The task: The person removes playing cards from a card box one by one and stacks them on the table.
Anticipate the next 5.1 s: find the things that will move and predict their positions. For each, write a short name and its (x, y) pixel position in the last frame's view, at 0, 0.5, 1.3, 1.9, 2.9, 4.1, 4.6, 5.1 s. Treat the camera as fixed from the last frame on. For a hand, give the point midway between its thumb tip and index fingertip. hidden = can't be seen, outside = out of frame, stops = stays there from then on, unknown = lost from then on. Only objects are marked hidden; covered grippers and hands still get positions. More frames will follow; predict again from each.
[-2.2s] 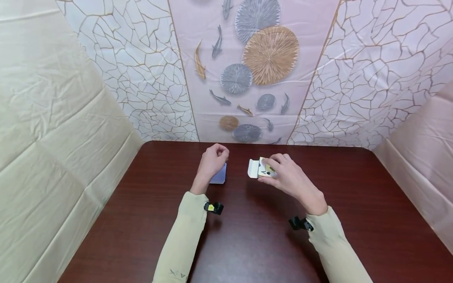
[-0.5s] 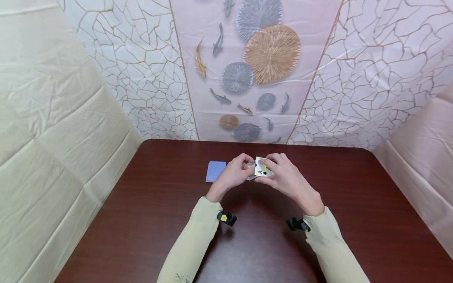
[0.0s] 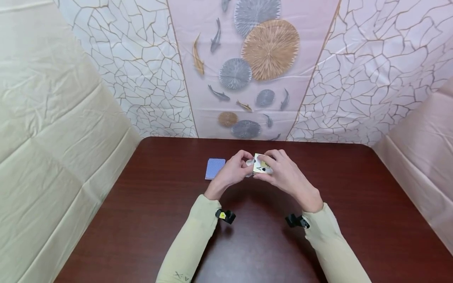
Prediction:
blue-backed playing card: hidden hidden hidden (251, 163) (251, 160) (251, 155) (250, 155) (247, 153)
left hand: (258, 164) (257, 163) (255, 168) (254, 164) (253, 160) (248, 155) (247, 153) (239, 147)

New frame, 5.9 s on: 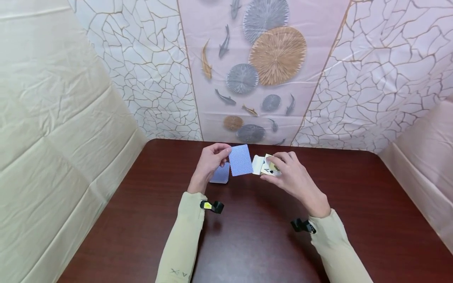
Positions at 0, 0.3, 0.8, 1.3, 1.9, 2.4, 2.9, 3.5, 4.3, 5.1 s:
blue-backed playing card: (241, 160) (234, 162) (225, 162) (222, 165) (221, 167) (221, 169) stops
left hand: (235, 149) (232, 148) (224, 149) (222, 152) (222, 155) (222, 157) (221, 160) (221, 162) (221, 162) (223, 153)

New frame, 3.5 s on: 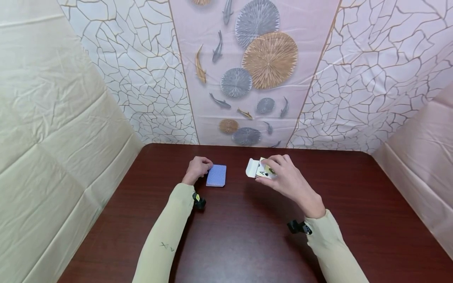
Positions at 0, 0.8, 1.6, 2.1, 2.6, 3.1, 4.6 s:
left hand: (217, 165) (217, 165) (219, 156) (228, 152) (249, 159) (257, 166) (258, 174)

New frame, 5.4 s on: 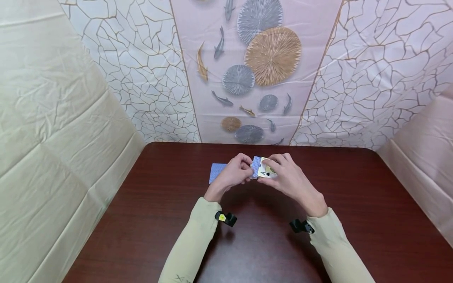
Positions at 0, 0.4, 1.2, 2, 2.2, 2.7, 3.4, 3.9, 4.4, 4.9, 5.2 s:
blue-backed playing card: (256, 166) (255, 164) (252, 160) (253, 157) (251, 157) (246, 156) (238, 151) (232, 152) (225, 155) (223, 161) (223, 165)
left hand: (256, 168) (252, 164) (249, 159) (247, 154) (243, 152) (237, 150) (230, 145) (224, 145) (219, 147) (220, 150) (221, 154)

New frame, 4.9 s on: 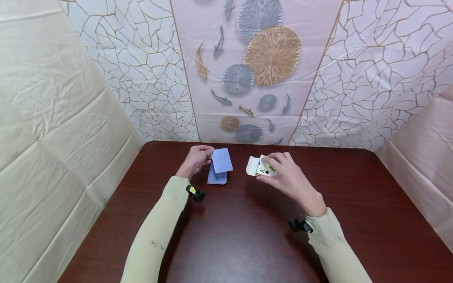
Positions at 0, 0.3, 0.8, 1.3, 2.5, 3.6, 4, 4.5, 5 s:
blue-backed playing card: (222, 160) (221, 166) (220, 169) (219, 170) (219, 173) stops
left hand: (219, 150) (220, 153) (220, 156) (220, 158) (219, 161) (218, 153) (221, 149) (228, 150) (237, 152)

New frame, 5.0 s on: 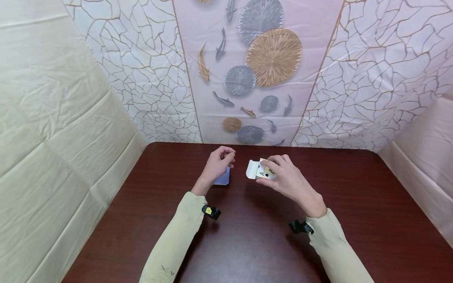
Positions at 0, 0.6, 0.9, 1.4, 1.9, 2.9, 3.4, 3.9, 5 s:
left hand: (239, 153) (250, 158) (254, 160) (256, 163) (261, 169) (260, 173) stops

